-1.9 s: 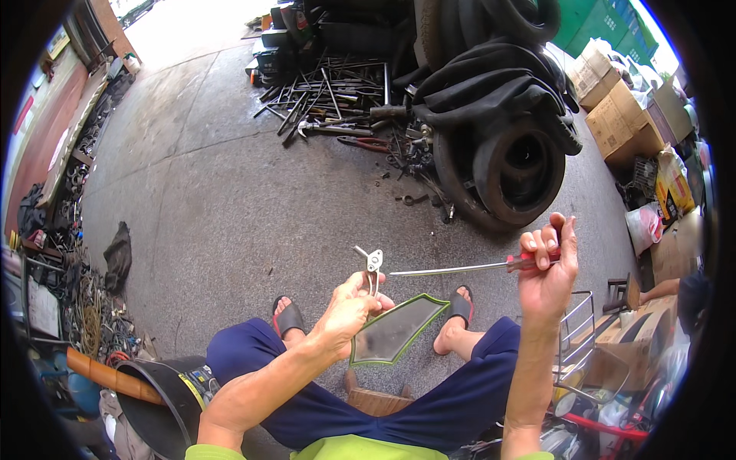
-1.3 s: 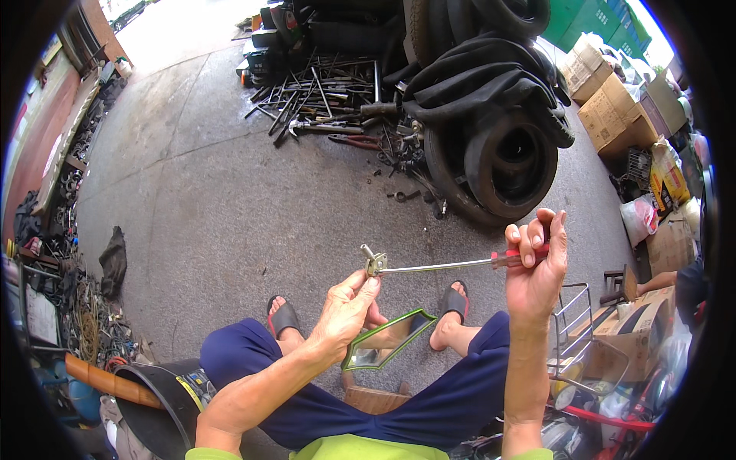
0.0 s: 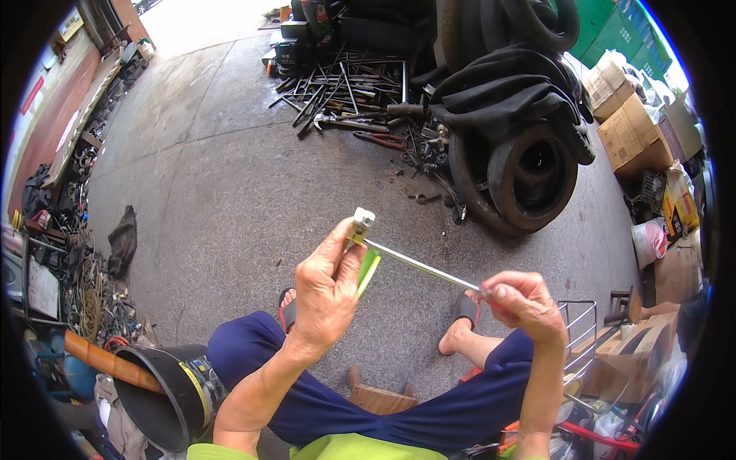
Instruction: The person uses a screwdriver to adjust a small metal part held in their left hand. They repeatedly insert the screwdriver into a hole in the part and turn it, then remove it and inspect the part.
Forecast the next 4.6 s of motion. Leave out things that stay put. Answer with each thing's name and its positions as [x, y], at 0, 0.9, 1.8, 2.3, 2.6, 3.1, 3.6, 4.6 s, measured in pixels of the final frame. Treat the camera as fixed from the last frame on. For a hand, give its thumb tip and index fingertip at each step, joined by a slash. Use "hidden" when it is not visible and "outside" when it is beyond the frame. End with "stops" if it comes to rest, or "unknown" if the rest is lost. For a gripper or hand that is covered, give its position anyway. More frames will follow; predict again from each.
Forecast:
green rear-view mirror with metal bracket: [366, 267] [348, 290] [366, 312] [362, 313] [355, 309] [335, 302] [327, 284] [339, 283]
red-handled screwdriver: [451, 278] [429, 275] [448, 266] [450, 271] [454, 271] [423, 293] [418, 263] [434, 240]
left hand: [364, 248]/[358, 222] [352, 242]/[343, 214] [317, 221]/[361, 241] [323, 225]/[363, 248] [335, 231]/[365, 251] [349, 249]/[338, 258] [331, 209]/[322, 223] [340, 214]/[343, 228]
right hand: [495, 287]/[480, 295] [452, 307]/[469, 281] [527, 261]/[509, 274] [524, 264]/[509, 277] [517, 264]/[507, 274] [458, 315]/[456, 328] [444, 297]/[456, 278] [501, 242]/[498, 246]

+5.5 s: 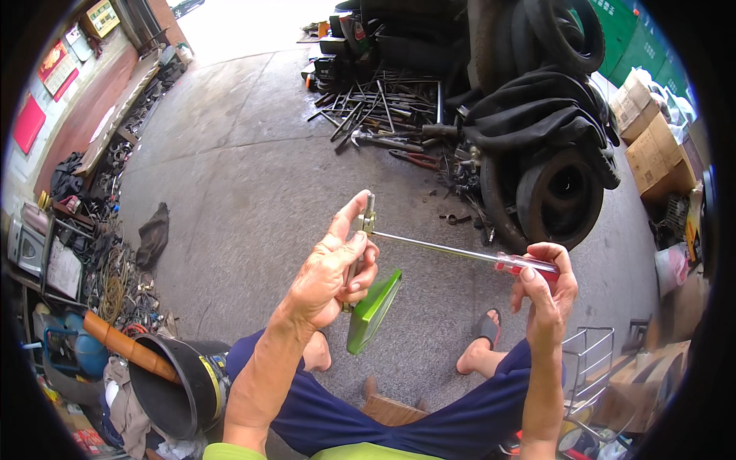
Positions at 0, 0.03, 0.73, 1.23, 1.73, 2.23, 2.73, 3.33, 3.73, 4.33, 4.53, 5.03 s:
green rear-view mirror with metal bracket: [373, 304] [373, 303] [378, 295] [388, 296] [398, 291] [396, 292] [391, 292] [382, 299] [384, 300] [385, 302] [385, 304] [389, 315]
red-handled screwdriver: [469, 253] [470, 252] [473, 250] [482, 271] [481, 274] [484, 265] [478, 264] [468, 270] [475, 268] [476, 272] [478, 274] [493, 263]
left hand: [361, 234]/[368, 205] [362, 233]/[370, 204] [368, 223]/[386, 210] [368, 213]/[401, 247] [372, 209]/[392, 261] [379, 236]/[405, 217] [368, 212]/[404, 224] [364, 226]/[387, 255] [365, 230]/[400, 248] [367, 234]/[406, 250] [365, 236]/[407, 250] [382, 236]/[397, 220]
right hand: [528, 268]/[532, 251] [528, 268]/[533, 250] [529, 269]/[535, 253] [537, 288]/[542, 274] [532, 291]/[541, 276] [536, 281]/[542, 270] [535, 278]/[539, 268] [524, 279]/[529, 270] [534, 277]/[538, 266] [545, 270]/[536, 270] [541, 274]/[539, 265] [564, 261]/[558, 253]

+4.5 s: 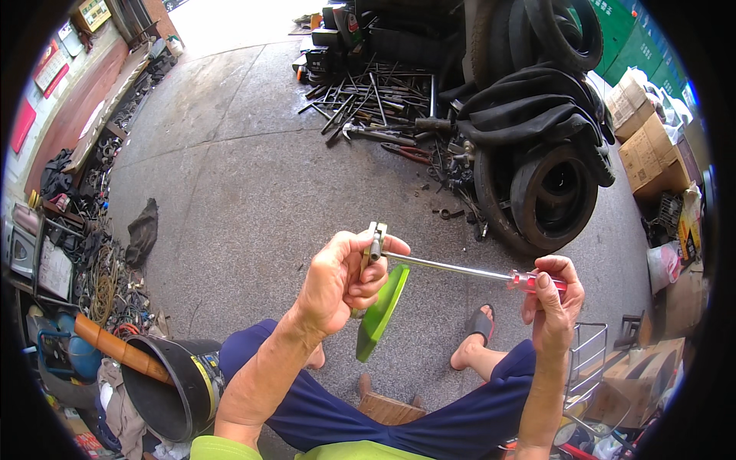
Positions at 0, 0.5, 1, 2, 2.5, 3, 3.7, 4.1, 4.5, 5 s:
green rear-view mirror with metal bracket: [383, 305] [387, 316] [379, 318] [405, 357] [394, 356] [399, 350] [399, 341] [398, 352] [409, 346] [415, 359]
red-handled screwdriver: [477, 273] [492, 261] [495, 301] [487, 324] [483, 319] [478, 323] [476, 326] [484, 315] [505, 324] [525, 300]
left hand: [362, 234]/[405, 248] [380, 235]/[395, 217] [409, 257]/[415, 242] [441, 314]/[447, 311] [441, 313]/[441, 317] [437, 304]/[437, 296] [436, 309]/[437, 303] [439, 306]/[443, 309] [410, 277]/[427, 287] [421, 284]/[436, 304]
right hand: [542, 274]/[539, 264] [564, 260]/[558, 252] [557, 280]/[558, 268] [454, 304]/[459, 292] [452, 301]/[461, 287] [448, 303]/[460, 293] [446, 310]/[456, 297] [451, 300]/[458, 286] [555, 259]/[537, 259] [622, 264]/[603, 253]

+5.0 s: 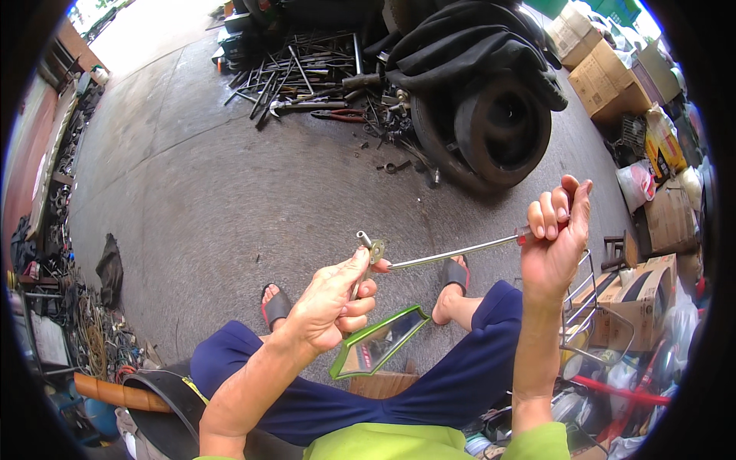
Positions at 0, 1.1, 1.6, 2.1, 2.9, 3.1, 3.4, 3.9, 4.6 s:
green rear-view mirror with metal bracket: [375, 333] [355, 300] [348, 295] [348, 292] [357, 299] [369, 300] [340, 287] [362, 271] [356, 303]
red-handled screwdriver: [485, 245] [447, 218] [445, 220] [444, 221] [458, 214] [471, 208] [497, 198] [450, 262] [443, 269]
left hand: [360, 250]/[385, 268] [328, 234]/[349, 234] [327, 229]/[344, 218] [325, 228]/[342, 217] [337, 231]/[355, 222] [331, 224]/[351, 224] [333, 226]/[344, 217] [388, 269]/[383, 245] [388, 270]/[390, 251]
right hand: [594, 187]/[568, 177] [509, 205]/[514, 182] [519, 203]/[517, 213] [519, 204]/[513, 207] [540, 195]/[528, 198] [566, 188]/[545, 187] [535, 199]/[531, 185] [408, 248]/[412, 223] [401, 247]/[409, 235]

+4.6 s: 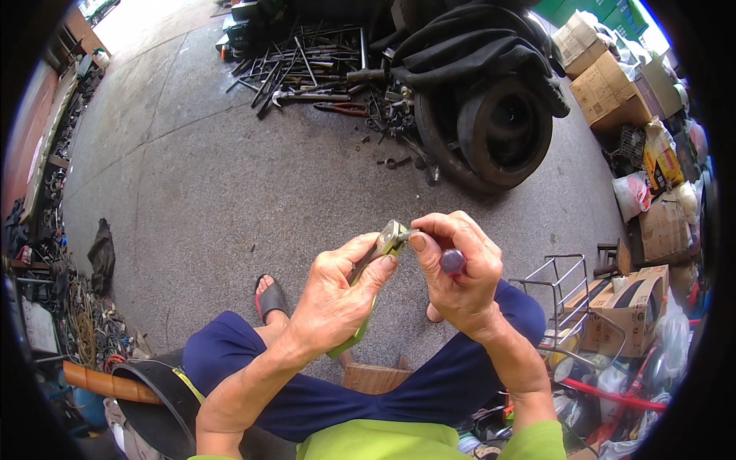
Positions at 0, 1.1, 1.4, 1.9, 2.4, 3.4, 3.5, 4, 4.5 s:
green rear-view mirror with metal bracket: [362, 293] [371, 331] [378, 320] [377, 314] [376, 315] [346, 281] [349, 282] [359, 298] [359, 300]
red-handled screwdriver: [452, 261] [435, 283] [521, 266] [491, 230] [479, 241] [442, 211] [452, 202] stops
left hand: [396, 261]/[397, 243] [391, 258]/[395, 279] [354, 230]/[385, 246] [331, 216]/[375, 241] [335, 219]/[375, 246] [310, 207]/[335, 200] [303, 203]/[334, 200] [298, 198]/[353, 214] [298, 197]/[353, 218]
right hand: [411, 238]/[420, 226] [401, 253]/[403, 237] [478, 230]/[477, 228] [601, 219]/[555, 225] [583, 221]/[541, 232] [519, 211]/[516, 204] [534, 207]/[529, 201] stops

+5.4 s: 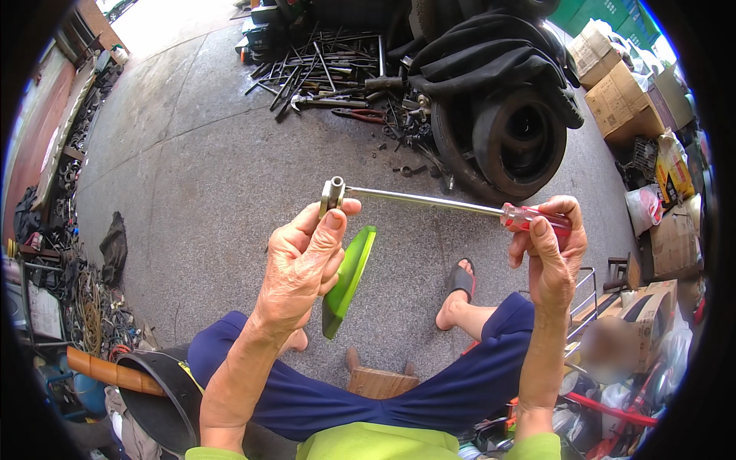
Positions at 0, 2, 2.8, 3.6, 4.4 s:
green rear-view mirror with metal bracket: [348, 276] [368, 322] [368, 323] [385, 311] [384, 313]
red-handled screwdriver: [465, 206] [466, 264] [447, 295] [496, 224] [485, 227]
left hand: [336, 214]/[360, 211] [399, 275]/[403, 268] [407, 271]/[412, 256] [334, 215]/[375, 214] [347, 226]/[384, 224]
right hand: [543, 216]/[539, 210] [430, 247]/[431, 235] [409, 273]/[410, 259] [610, 219]/[568, 226] [598, 217]/[561, 220]

